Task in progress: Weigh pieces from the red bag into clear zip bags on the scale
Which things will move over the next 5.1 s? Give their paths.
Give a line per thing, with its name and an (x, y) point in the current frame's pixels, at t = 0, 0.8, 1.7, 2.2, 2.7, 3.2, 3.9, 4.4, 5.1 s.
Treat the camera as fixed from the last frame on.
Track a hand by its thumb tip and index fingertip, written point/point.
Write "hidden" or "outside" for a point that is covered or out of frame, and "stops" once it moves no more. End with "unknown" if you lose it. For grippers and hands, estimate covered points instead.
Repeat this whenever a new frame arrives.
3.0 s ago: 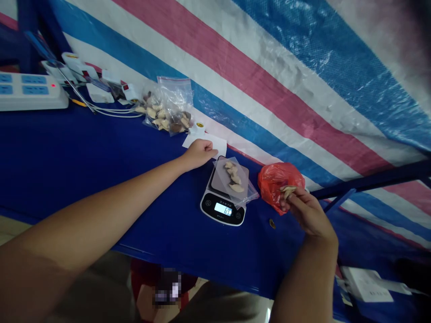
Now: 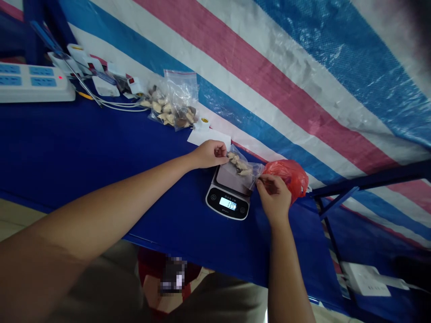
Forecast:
clear zip bag with dried pieces: (242, 167) (240, 170) (252, 184) (228, 166) (236, 174) stops
left hand: (229, 162)/(223, 158) (233, 161)/(228, 153) (259, 204)/(270, 176) (260, 202)/(269, 182) (217, 127)/(216, 136) (216, 133)/(202, 136) (216, 139)/(205, 138) stops
right hand: (259, 180)/(259, 178) (260, 186)/(259, 181) (269, 188)/(276, 182) (257, 188)/(253, 186) (277, 178)/(273, 182) (278, 180)/(290, 198) (268, 212)/(276, 215) (267, 208)/(269, 208) (285, 180)/(285, 174)

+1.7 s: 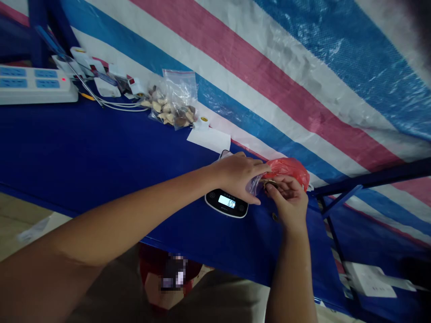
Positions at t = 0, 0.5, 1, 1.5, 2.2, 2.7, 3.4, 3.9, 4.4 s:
clear zip bag with dried pieces: (251, 182) (227, 164) (235, 172) stops
left hand: (257, 201)/(269, 173) (259, 199)/(268, 180) (216, 125)/(215, 134) (215, 131)/(201, 134) (216, 137)/(204, 137) stops
right hand: (268, 185)/(275, 180) (256, 185)/(252, 184) (276, 175)/(272, 179) (277, 178)/(290, 196) (268, 210)/(277, 213) (267, 205)/(269, 206) (285, 178)/(286, 173) (269, 173)/(285, 171) (281, 176)/(280, 182)

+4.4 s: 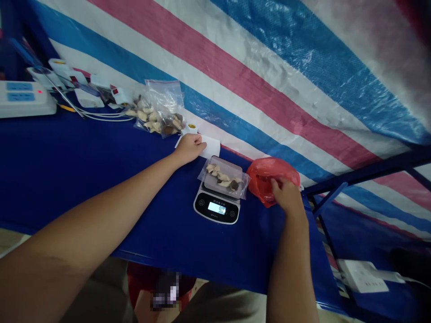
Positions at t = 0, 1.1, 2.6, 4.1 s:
dark dried slice: hidden hidden (282, 179) (253, 184)
right hand: (270, 179)/(270, 184) (267, 200)/(260, 194) (282, 177)/(282, 179) (257, 185)/(261, 188)

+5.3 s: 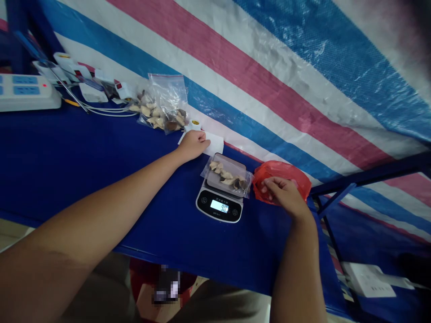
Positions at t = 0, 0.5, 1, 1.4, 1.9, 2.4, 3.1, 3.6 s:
clear zip bag with dried pieces: (227, 176) (227, 176) (227, 176) (231, 180) (231, 179) (228, 175) (228, 174) (237, 177)
left hand: (208, 143)/(197, 142) (208, 143)/(197, 142) (208, 143)/(197, 142) (231, 165)/(230, 163) (228, 175)/(232, 159) (222, 165)/(221, 156) (217, 160)/(221, 150) (235, 181)/(236, 177)
right hand: (263, 178)/(264, 189) (262, 180)/(262, 188) (254, 184)/(254, 189) (248, 190)/(249, 188) (261, 190)/(255, 189) (253, 187)/(247, 184) (249, 186)/(245, 183) (249, 182)/(245, 179)

